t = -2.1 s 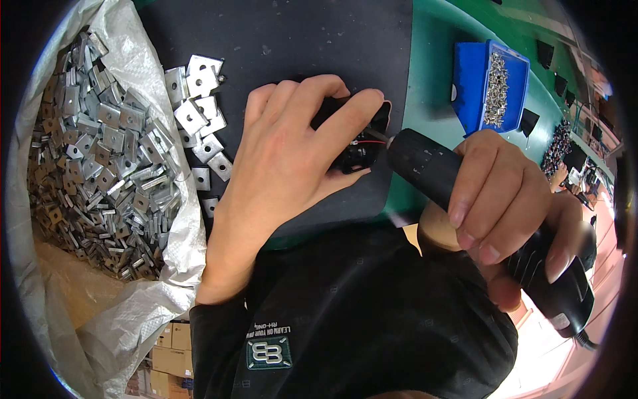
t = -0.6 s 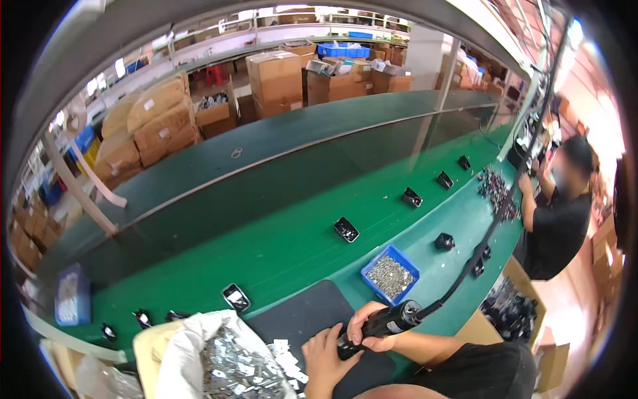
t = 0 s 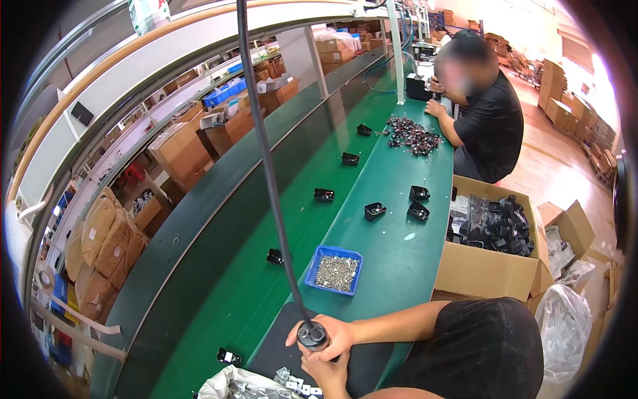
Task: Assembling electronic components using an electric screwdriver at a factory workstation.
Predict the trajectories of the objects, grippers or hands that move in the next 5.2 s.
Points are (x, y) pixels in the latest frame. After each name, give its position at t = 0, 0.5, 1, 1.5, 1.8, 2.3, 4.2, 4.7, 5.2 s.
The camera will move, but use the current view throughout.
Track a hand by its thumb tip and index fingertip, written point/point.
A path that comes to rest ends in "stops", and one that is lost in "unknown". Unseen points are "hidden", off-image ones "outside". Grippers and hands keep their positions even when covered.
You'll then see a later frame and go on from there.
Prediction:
black electric screwdriver: (313, 336) (311, 355) (294, 327) (273, 201) (358, 181) (391, 178) hidden hidden (387, 201)
black plastic housing: (329, 356) (321, 364) (313, 372) (309, 372) (305, 365) (258, 310) (248, 325) stops
black plastic housing: (275, 256) (275, 256) (275, 256) (275, 256) (275, 256) (275, 256) (275, 256) (320, 333) (309, 336)
left hand: (349, 349)/(316, 339) (340, 347)/(316, 340) (325, 357)/(302, 351) (323, 361)/(306, 350) (315, 347)/(300, 336) (274, 300)/(245, 290) (322, 352)/(314, 351) (320, 342)/(303, 336) (344, 287)/(338, 277)
right hand: (311, 361)/(285, 342) (311, 377)/(289, 357) (295, 352)/(285, 329) (274, 236)/(256, 210) (361, 176)/(338, 163) (418, 162)/(403, 140) unknown

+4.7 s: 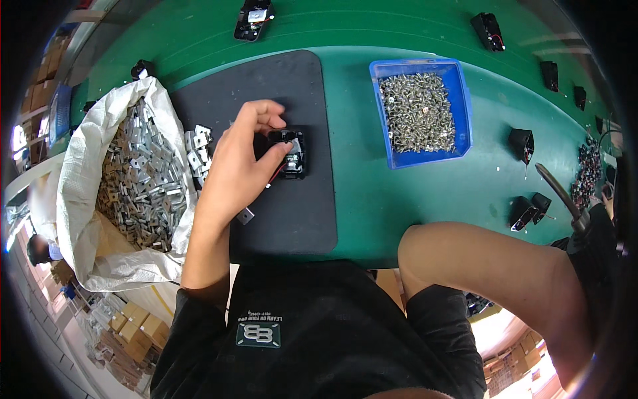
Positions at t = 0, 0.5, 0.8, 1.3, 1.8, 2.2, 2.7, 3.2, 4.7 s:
black electric screwdriver: hidden (578, 290) (597, 311) (612, 251) hidden hidden outside outside (511, 368)
black plastic housing: (289, 155) (270, 150) stops
small silver screw: hidden hidden hidden hidden (400, 147) (363, 200) (367, 198) (376, 235) (287, 221)
left hand: (282, 148)/(274, 117) (400, 147)/(416, 129) (403, 130)/(408, 125) (407, 130)/(410, 119) (388, 150)/(397, 135) (356, 200)/(363, 188) (346, 197)/(350, 189) (364, 227)/(370, 224) (340, 196)/(336, 147)

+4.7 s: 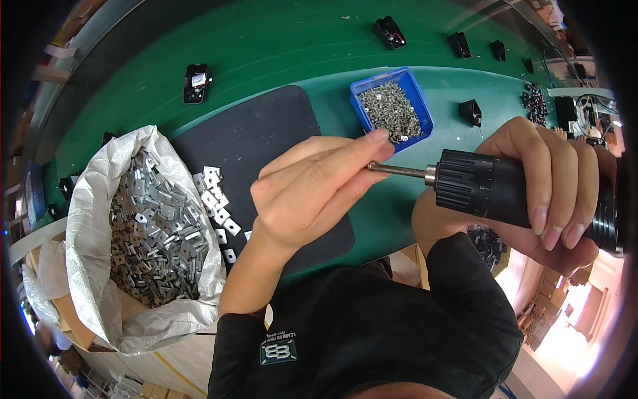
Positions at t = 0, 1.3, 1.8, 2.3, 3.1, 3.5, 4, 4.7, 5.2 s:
black electric screwdriver: (523, 196) (507, 178) (408, 188) (395, 189) (377, 198) (374, 202) (555, 227) (561, 184) (555, 170)
black plastic housing: (299, 163) (299, 163) (316, 175) (318, 177) (317, 179) (318, 179) (294, 164) (294, 130) (274, 90)
square metal plate with hole: hidden (297, 172) (312, 170) (314, 172) (315, 171) (314, 170) (290, 156) (279, 116) (272, 88)
small silver screw: (372, 166) (364, 175) (301, 184) (295, 182) hidden hidden hidden hidden hidden
left hand: (375, 166)/(379, 125) (338, 206)/(305, 134) (317, 198)/(311, 148) (319, 197)/(317, 153) (319, 197)/(318, 150) (320, 197)/(318, 150) (301, 182)/(286, 137) (316, 168)/(270, 107) (295, 105)/(257, 72)
right hand: (582, 272)/(607, 207) (560, 235)/(586, 111) (398, 185)/(433, 124) (385, 186)/(417, 128) (368, 211)/(397, 168) (360, 216)/(397, 151) (583, 306)/(585, 278) (603, 236)/(593, 223) (598, 211)/(592, 200)

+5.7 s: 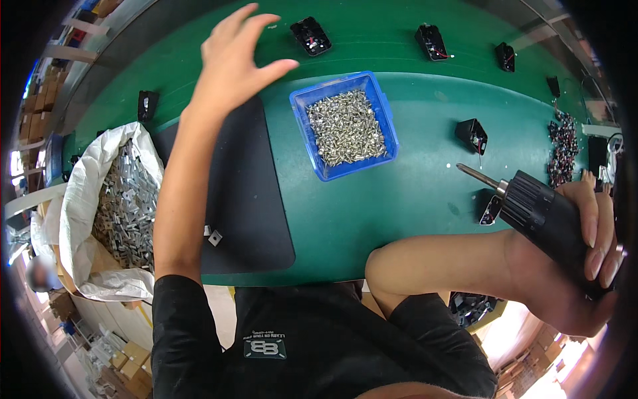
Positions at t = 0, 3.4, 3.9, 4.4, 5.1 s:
black electric screwdriver: (558, 225) (544, 256) (557, 245) (557, 235) (538, 281)
left hand: (286, 60)/(270, 15) (302, 143)/(299, 129) (342, 136)/(338, 130) (355, 125)/(342, 121) (361, 213)/(355, 203)

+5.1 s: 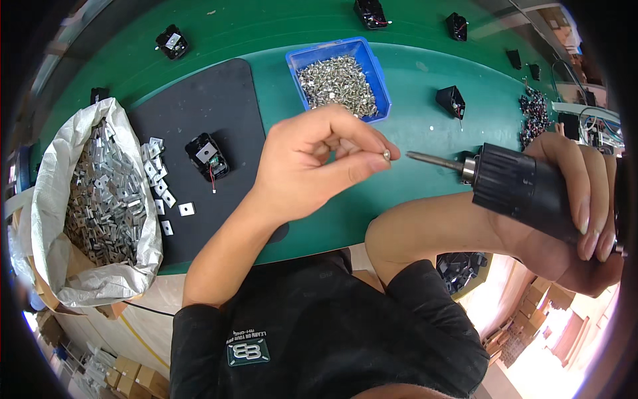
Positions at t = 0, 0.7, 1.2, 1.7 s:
black electric screwdriver: (546, 196) (539, 207) (495, 159) (183, 135)
black plastic housing: (207, 157) (207, 157) (207, 157) (229, 157)
square metal plate with hole: (206, 153) (206, 153) (206, 153) (225, 151)
small silver screw: (386, 155) (374, 168) (321, 144) (157, 169)
left hand: (371, 157)/(366, 146) (363, 179)/(358, 161) (210, 181)/(185, 119) (242, 182)/(218, 127)

